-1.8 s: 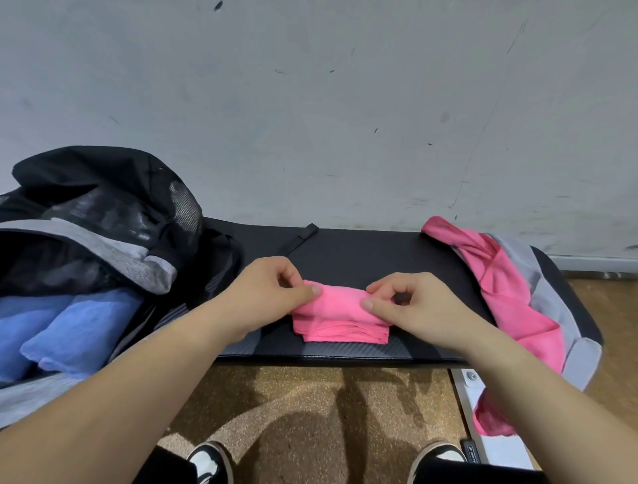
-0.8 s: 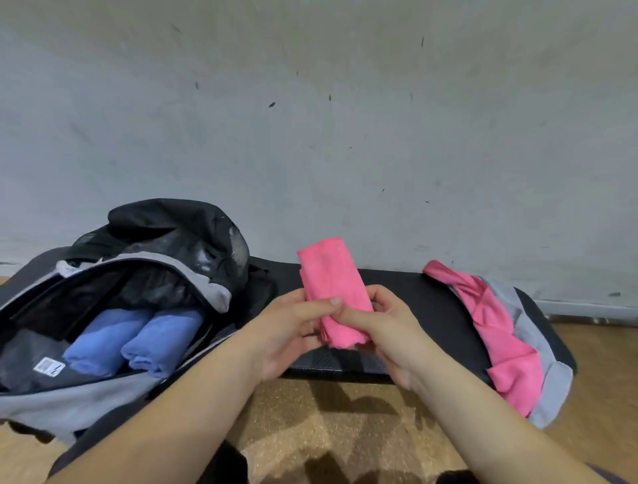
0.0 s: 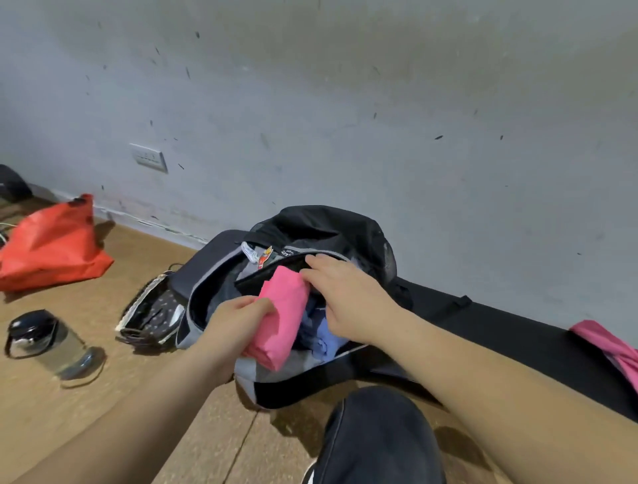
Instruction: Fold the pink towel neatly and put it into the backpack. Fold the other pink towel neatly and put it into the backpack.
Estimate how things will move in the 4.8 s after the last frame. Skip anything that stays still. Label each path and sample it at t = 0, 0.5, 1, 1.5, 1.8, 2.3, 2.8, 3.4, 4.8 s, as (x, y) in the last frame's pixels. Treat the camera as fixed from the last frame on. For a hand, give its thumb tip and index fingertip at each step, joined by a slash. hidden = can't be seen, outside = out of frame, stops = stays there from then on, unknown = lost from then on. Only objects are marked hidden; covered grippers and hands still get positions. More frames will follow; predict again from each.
pink towel: (280, 317) (241, 309) (259, 290) (262, 298) stops
pink towel: (610, 346) (610, 346) (610, 346) (610, 346) (610, 346) (610, 346) outside outside (554, 383)
left hand: (274, 309)/(279, 315) (234, 300)/(228, 302) (249, 286)/(248, 286) (228, 286)/(236, 283) (303, 279)/(311, 280) (525, 348)/(535, 349) (609, 388)/(603, 373) (590, 374)/(594, 330) (494, 324)/(498, 338)
right hand: (333, 304)/(306, 273) (298, 289)/(306, 265) (309, 236)/(331, 252) (303, 266)/(315, 285) (330, 264)/(333, 275) (533, 370)/(526, 372) outside outside (578, 326)/(571, 339)

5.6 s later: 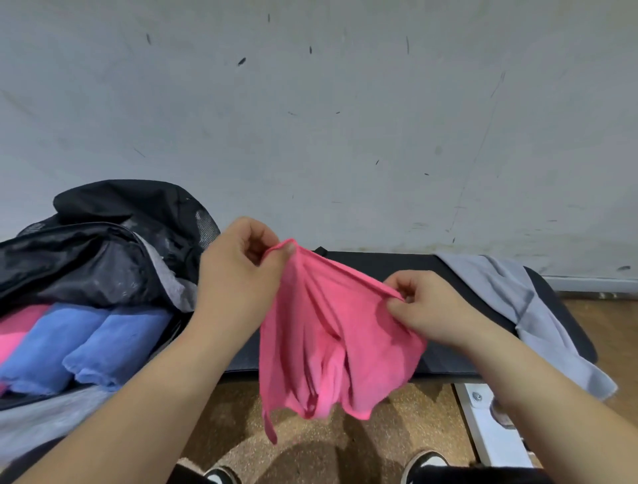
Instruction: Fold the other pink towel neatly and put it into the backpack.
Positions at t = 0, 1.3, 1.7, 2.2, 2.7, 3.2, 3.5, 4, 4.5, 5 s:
pink towel: (334, 334) (322, 342) (320, 345) (307, 353) (300, 406) (316, 362) (359, 346) (406, 365) (362, 365) (361, 319)
left hand: (288, 243)/(276, 249) (326, 279)/(335, 274) (324, 279)/(337, 274) (322, 279)/(323, 279) (283, 255)/(283, 254) (254, 248)/(258, 249) (259, 254)/(263, 254) (281, 282)/(281, 282) (263, 262)/(265, 262) (263, 238)/(264, 239)
right hand: (394, 305)/(384, 306) (336, 272)/(336, 280) (338, 269)/(333, 284) (343, 262)/(328, 269) (340, 334)/(361, 327) (397, 329)/(414, 322) (457, 263)/(436, 263) (500, 254)/(502, 267) (458, 266)/(455, 273) (448, 225)/(447, 237)

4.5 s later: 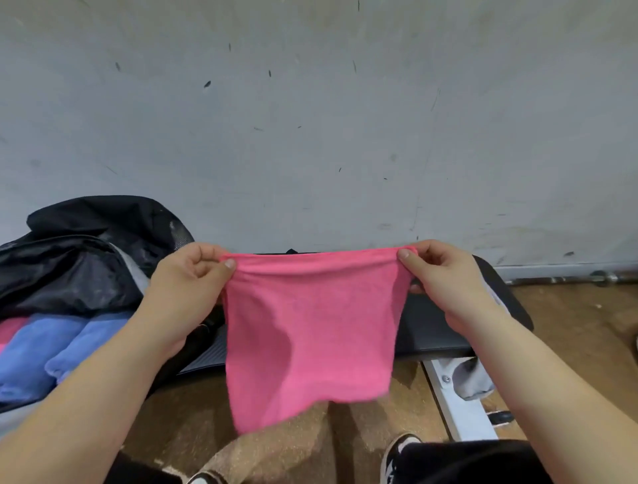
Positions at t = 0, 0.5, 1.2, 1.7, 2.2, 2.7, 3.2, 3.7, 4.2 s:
pink towel: (311, 331) (315, 304) (304, 336) (297, 339) (297, 325) (315, 342) (316, 328) (319, 310) (317, 312)
left hand: (231, 260)/(233, 260) (231, 240)/(232, 241) (297, 269)/(303, 266) (308, 280)/(300, 273) (279, 261)/(276, 255) (263, 259)/(261, 261) (280, 266)/(284, 265) (296, 274)/(297, 264) (306, 358)/(303, 346)
right hand: (400, 253)/(399, 260) (391, 219)/(390, 230) (306, 265)/(301, 279) (311, 245)/(291, 288) (328, 271)/(313, 268) (335, 257)/(338, 270) (332, 257)/(336, 257) (341, 271)/(343, 271) (349, 389)/(356, 368)

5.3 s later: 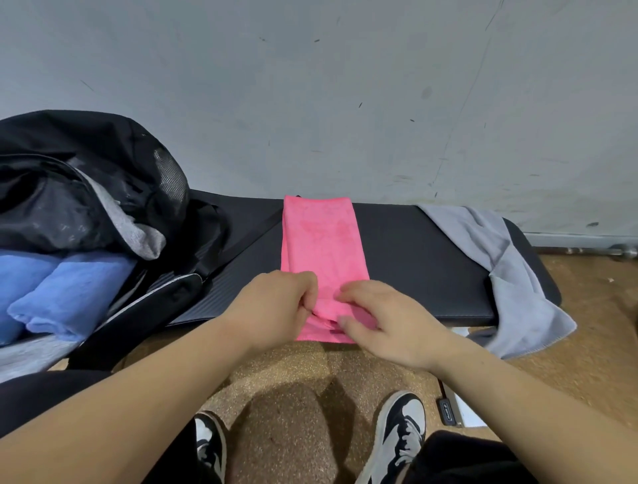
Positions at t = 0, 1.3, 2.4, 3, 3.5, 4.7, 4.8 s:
pink towel: (324, 267) (322, 267) (320, 271) (323, 280) (327, 282) (330, 276) (329, 276)
left hand: (298, 307)/(306, 305) (316, 330)/(293, 312) (301, 299)/(271, 292) (294, 300)/(281, 289) (289, 291)/(305, 283) (308, 242)/(296, 255) (300, 245)/(290, 250)
right hand: (339, 319)/(336, 298) (334, 321)/(344, 312) (335, 286)/(357, 271) (336, 309)/(349, 283) (391, 328)/(352, 288) (351, 240)/(364, 255) (349, 240)/(364, 254)

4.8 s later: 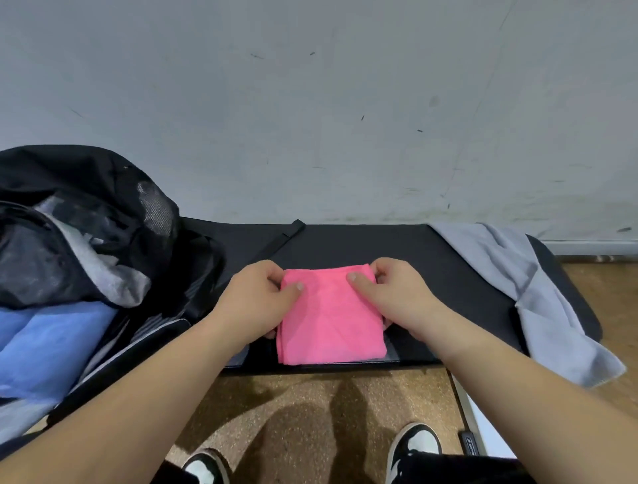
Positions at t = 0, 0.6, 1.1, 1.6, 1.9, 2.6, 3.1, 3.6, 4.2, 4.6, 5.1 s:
pink towel: (331, 315) (331, 324) (328, 304) (330, 315) (330, 324) (113, 346) outside outside outside outside outside
black and gray backpack: (88, 269) (88, 269) (88, 269) (88, 269) (88, 269) (88, 269) (88, 269) (91, 296) (78, 301) (43, 308) (54, 279)
left hand: (297, 281)/(287, 287) (298, 305)/(300, 295) (295, 294)/(296, 282) (312, 310)/(297, 299) (313, 327)/(311, 302) (94, 328)/(130, 325) outside outside outside outside (232, 281)/(245, 280)
right hand: (353, 273)/(370, 288) (349, 296)/(357, 283) (364, 298)/(359, 289) (348, 301)/(361, 301) (335, 333)/(323, 289) (68, 369)/(130, 317) outside outside outside outside (279, 282)/(288, 242)

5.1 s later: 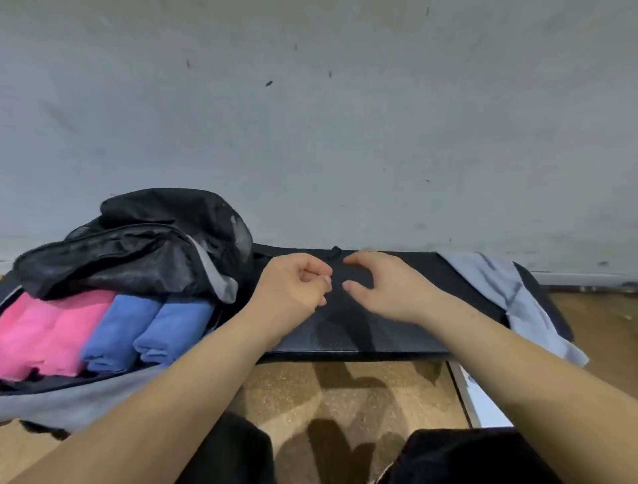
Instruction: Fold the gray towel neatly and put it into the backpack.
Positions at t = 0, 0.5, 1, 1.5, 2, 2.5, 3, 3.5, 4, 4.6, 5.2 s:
gray towel: (513, 299) (513, 298) (439, 314) (351, 312) (320, 311) (312, 309) (318, 312) (314, 295) (327, 316) (328, 300) (327, 321)
left hand: (323, 277)/(332, 277) (409, 297)/(415, 304) (427, 313)/(415, 292) (342, 278)/(336, 279) (297, 284)/(298, 284) (268, 263)/(262, 276) (315, 265)/(310, 247) (259, 237)/(266, 232) (329, 275)/(340, 258) (280, 235)/(279, 239) (320, 255)/(330, 258)
right hand: (345, 282)/(346, 258) (500, 313)/(516, 308) (433, 276)/(433, 276) (373, 257)/(383, 265) (350, 238)/(361, 248) (360, 246)/(366, 264) (318, 250)/(317, 267) (360, 267)/(381, 280) (334, 269)/(333, 272) (369, 244)/(370, 253) (333, 261)/(326, 268)

